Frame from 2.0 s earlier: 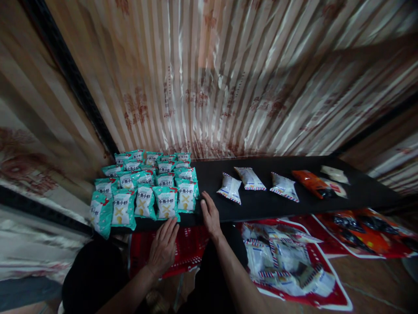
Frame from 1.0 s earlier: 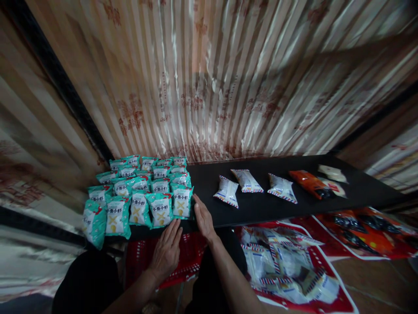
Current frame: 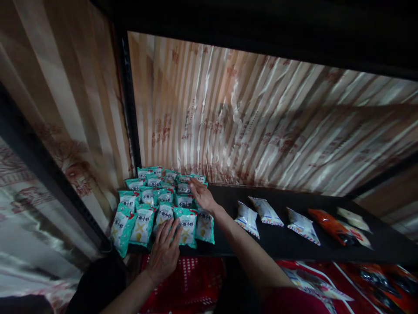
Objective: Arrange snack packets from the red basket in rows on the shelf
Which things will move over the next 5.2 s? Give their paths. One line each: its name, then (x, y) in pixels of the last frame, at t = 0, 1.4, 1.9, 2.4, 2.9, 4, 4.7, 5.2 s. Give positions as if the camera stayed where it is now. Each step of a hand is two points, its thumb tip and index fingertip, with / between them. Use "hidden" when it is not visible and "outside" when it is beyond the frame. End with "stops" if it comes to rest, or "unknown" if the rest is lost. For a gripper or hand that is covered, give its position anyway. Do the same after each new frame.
right hand: (190, 185)/(185, 183) (184, 186)/(182, 182) (181, 186)/(180, 187) (180, 187)/(179, 187) (181, 187)/(180, 184) (181, 189)/(179, 183) (180, 188)/(179, 186) (185, 188)/(183, 188)

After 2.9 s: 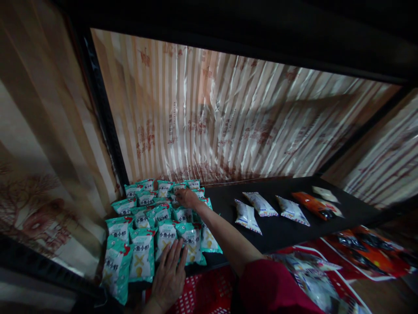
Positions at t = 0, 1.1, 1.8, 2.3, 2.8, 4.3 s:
right hand: (177, 199)/(175, 195) (178, 201)/(174, 194) (177, 200)/(175, 197) (182, 199)/(180, 199) (197, 193)/(193, 191) unknown

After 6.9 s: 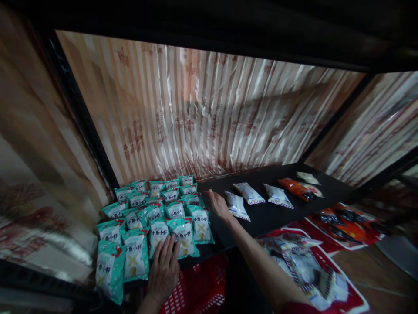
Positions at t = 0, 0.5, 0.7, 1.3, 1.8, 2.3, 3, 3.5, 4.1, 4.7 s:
teal snack packet: (109, 270) (109, 270) (109, 270) (109, 270) (109, 270) (101, 267) (99, 269) (99, 269) (98, 263) (104, 260)
left hand: (177, 259)/(179, 241) (177, 258)/(180, 242) (178, 263)/(180, 244) outside/(115, 297) outside/(118, 301) outside/(117, 300) outside/(121, 297) outside/(125, 295) (129, 282)/(125, 264) (130, 271)/(130, 256)
right hand: (210, 190)/(202, 194) (219, 203)/(210, 206) (220, 211)/(213, 209) (220, 222)/(219, 211) (153, 256)/(146, 242) (108, 267)/(104, 250) (143, 282)/(134, 271) (142, 290)/(134, 275) (106, 251)/(108, 230) (104, 249)/(107, 234)

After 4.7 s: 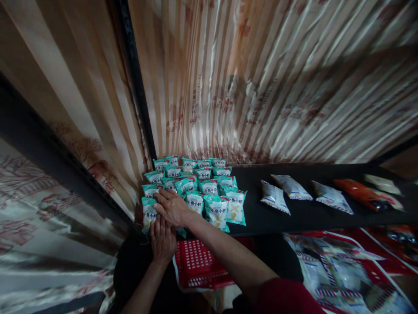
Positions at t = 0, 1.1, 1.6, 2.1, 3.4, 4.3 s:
left hand: (170, 228)/(170, 217) (172, 230)/(171, 217) (180, 213)/(179, 196) (175, 179)/(172, 171) (172, 177)/(166, 170) (184, 182)/(183, 176)
right hand: (154, 206)/(154, 195) (181, 180)/(182, 179) (179, 177)/(180, 175) (176, 172)/(175, 174) unknown

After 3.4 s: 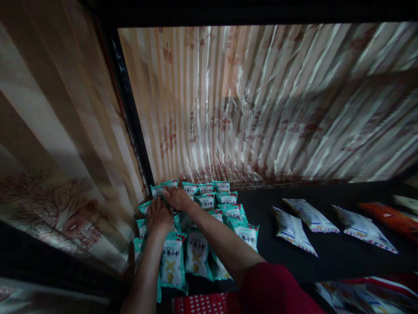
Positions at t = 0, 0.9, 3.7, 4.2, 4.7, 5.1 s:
left hand: (169, 208)/(163, 199) (182, 215)/(182, 207) (264, 278)/(267, 258) (268, 293)/(271, 269) (261, 298)/(261, 269) outside/(257, 289)

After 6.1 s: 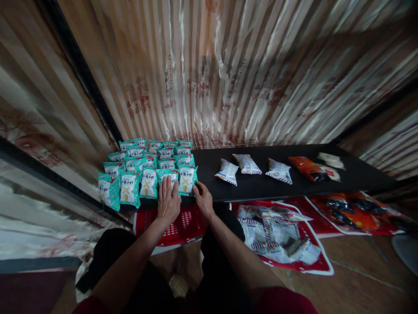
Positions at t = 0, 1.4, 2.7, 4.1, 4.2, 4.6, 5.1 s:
left hand: (178, 196)/(178, 181) (176, 193)/(176, 178) (136, 193)/(128, 180) unknown
right hand: (194, 186)/(195, 182) (193, 188)/(194, 181) (156, 185)/(159, 172) (164, 185)/(168, 173) stops

